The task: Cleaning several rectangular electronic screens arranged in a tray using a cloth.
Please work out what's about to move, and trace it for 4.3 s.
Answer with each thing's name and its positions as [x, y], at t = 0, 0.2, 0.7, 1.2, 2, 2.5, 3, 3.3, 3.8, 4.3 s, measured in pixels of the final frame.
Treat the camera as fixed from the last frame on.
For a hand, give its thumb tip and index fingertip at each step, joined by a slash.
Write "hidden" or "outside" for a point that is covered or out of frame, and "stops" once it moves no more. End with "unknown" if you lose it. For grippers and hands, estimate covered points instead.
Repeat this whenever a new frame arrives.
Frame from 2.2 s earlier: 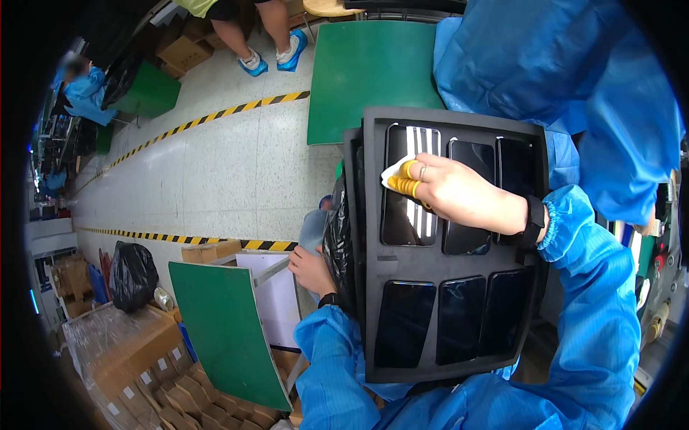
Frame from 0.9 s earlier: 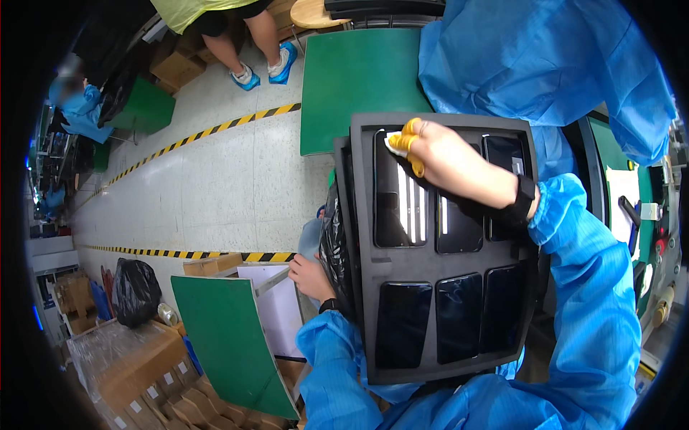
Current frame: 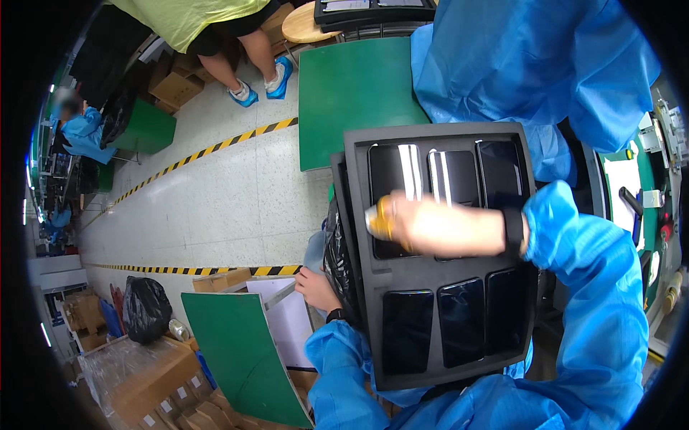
white wiping cloth: [372, 219] [375, 182] [374, 152] [401, 184] [395, 250] [416, 244] [453, 247] [435, 214] [428, 205] [452, 252]
right hand: [394, 233]/[392, 224] [398, 203]/[394, 196] [391, 174]/[389, 167] [421, 204]/[409, 193] [420, 268]/[415, 258] [447, 267]/[443, 261] [477, 268]/[476, 260] [457, 231]/[447, 221] [453, 232]/[443, 223] [478, 271]/[473, 263]

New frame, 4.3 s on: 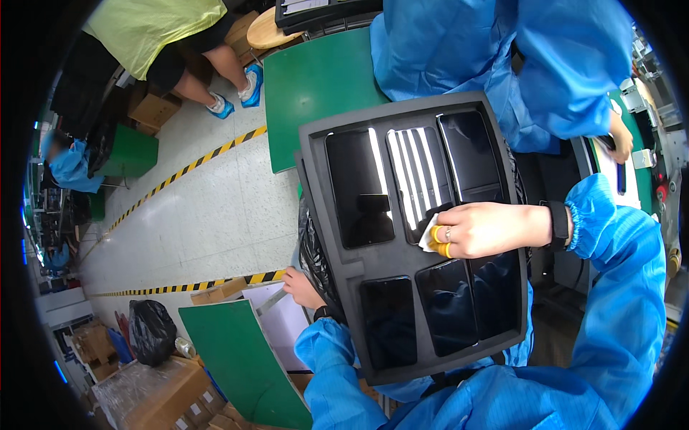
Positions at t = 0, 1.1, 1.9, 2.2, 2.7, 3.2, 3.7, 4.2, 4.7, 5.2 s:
white wiping cloth: [427, 236] [438, 120] [470, 208] [454, 172] [449, 122] [465, 190] [454, 212] [463, 117] [473, 152] [451, 215]
left hand: [301, 271]/[294, 273] [291, 277]/[291, 275] stops
right hand: [458, 253]/[451, 246] [455, 134]/[443, 120] [493, 223]/[490, 215] [481, 199]/[475, 190] [470, 144]/[455, 132] [483, 207]/[471, 197] [478, 228]/[464, 217] [476, 136]/[472, 126] [483, 172]/[482, 163] [471, 226]/[460, 215]

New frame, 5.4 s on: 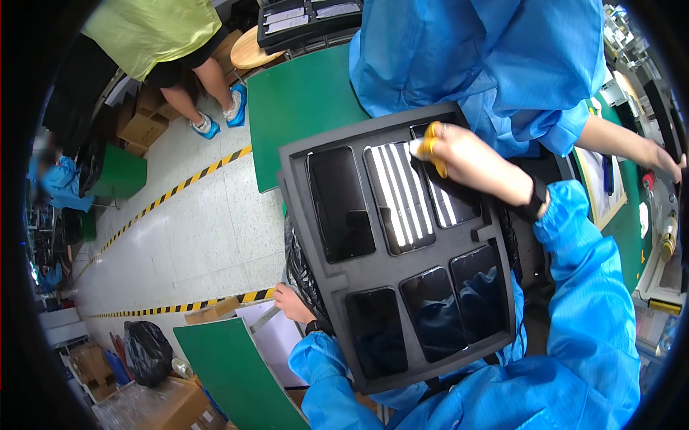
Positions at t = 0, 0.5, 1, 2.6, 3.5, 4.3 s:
white wiping cloth: [417, 147] [381, 189] [397, 241] [425, 191] [480, 207] [501, 262]
left hand: [285, 291]/[284, 288] [285, 291]/[285, 289] [285, 290]/[285, 289] [282, 293]/[281, 291] [285, 287]/[284, 285] [350, 357]/[335, 336]
right hand: [436, 163]/[426, 155] [405, 202]/[399, 193] [428, 253]/[417, 245] [446, 199]/[432, 188] [497, 209]/[487, 196] [509, 257]/[496, 235]

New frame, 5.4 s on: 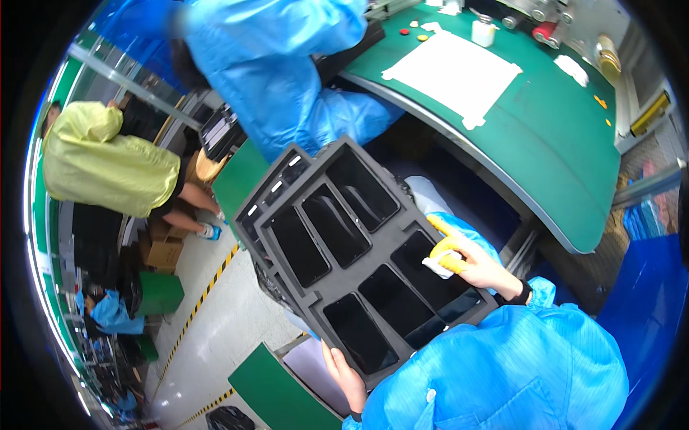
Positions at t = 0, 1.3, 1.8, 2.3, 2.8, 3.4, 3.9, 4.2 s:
white wiping cloth: [439, 264] [594, 204] [537, 200] hidden hidden [330, 278] [306, 290] hidden
black foam tray of six screens: [364, 269] [559, 148] [546, 127] stops
clear protective film: hidden [333, 267] [333, 267] [342, 268] [356, 297] [379, 321] [360, 332] [350, 338]
clear protective film: hidden [361, 242] [361, 242] [361, 242] [370, 239] [360, 289] [330, 308] hidden
left hand: [333, 349]/[326, 335] [502, 166]/[482, 148] [474, 218]/[464, 200] [316, 243]/[314, 232] [334, 308]/[332, 301] [347, 342]/[344, 334] [332, 348]/[329, 345] [319, 355]/[315, 353]
right hand: [443, 264]/[436, 261] [602, 205]/[601, 194] [552, 196]/[547, 182] [352, 219]/[351, 217] [365, 207]/[363, 204] [328, 302]/[324, 295] [307, 302]/[304, 296] [304, 272]/[304, 260]

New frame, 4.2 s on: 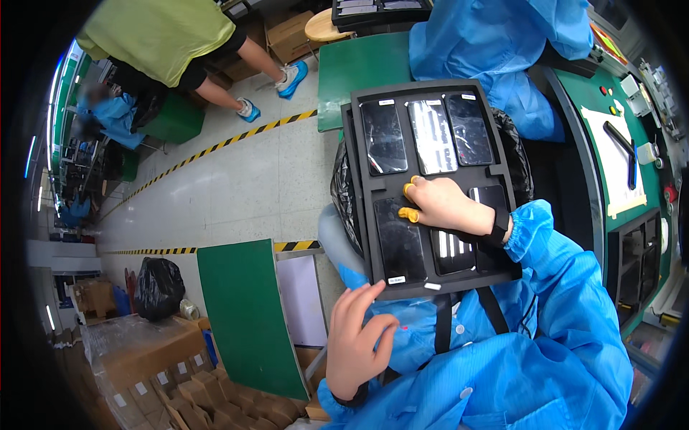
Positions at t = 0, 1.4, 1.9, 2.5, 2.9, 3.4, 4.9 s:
clear protective film: [422, 317] [426, 301] [433, 301] [443, 287] [459, 301] [478, 307] hidden
clear protective film: [433, 137] [433, 137] [430, 129] [456, 180] hidden hidden hidden
clear protective film: [469, 129] [469, 129] [469, 129] [469, 129] [466, 123] [499, 224] hidden
left hand: [392, 325]/[390, 322] [393, 307]/[394, 299] [415, 308]/[420, 296] [427, 298]/[429, 290] [447, 312]/[451, 306] [459, 312]/[469, 305] [441, 134]/[432, 130]
right hand: [408, 212]/[416, 199] [393, 135]/[397, 126] [424, 193]/[431, 183] [454, 206]/[456, 198] [457, 165]/[466, 154] [508, 242]/[504, 231] [515, 164]/[514, 149]

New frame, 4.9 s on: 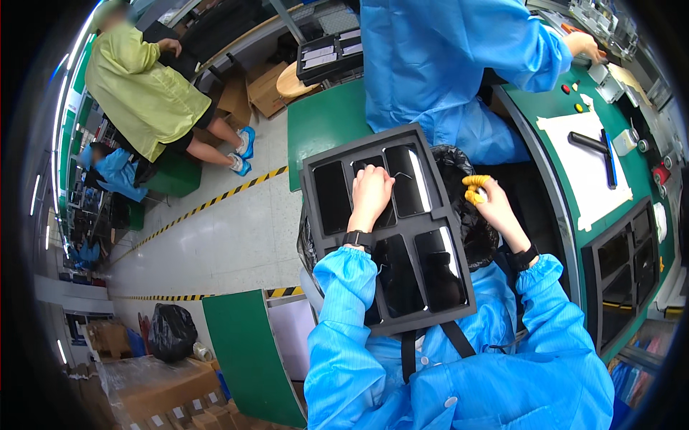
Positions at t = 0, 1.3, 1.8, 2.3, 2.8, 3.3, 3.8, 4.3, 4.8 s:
left hand: [391, 182]/[383, 180] [473, 210]/[471, 205] [467, 223]/[476, 210] [472, 222]/[476, 218] [483, 234]/[486, 226] [483, 249]/[490, 234] [492, 219]/[489, 227] [481, 224]/[480, 219] [477, 226]/[476, 221]
right hand: [467, 198]/[465, 183] [499, 194]/[496, 183] [518, 257]/[515, 228] [518, 265]/[520, 240] [524, 263]/[527, 249] [522, 255]/[525, 243] stops

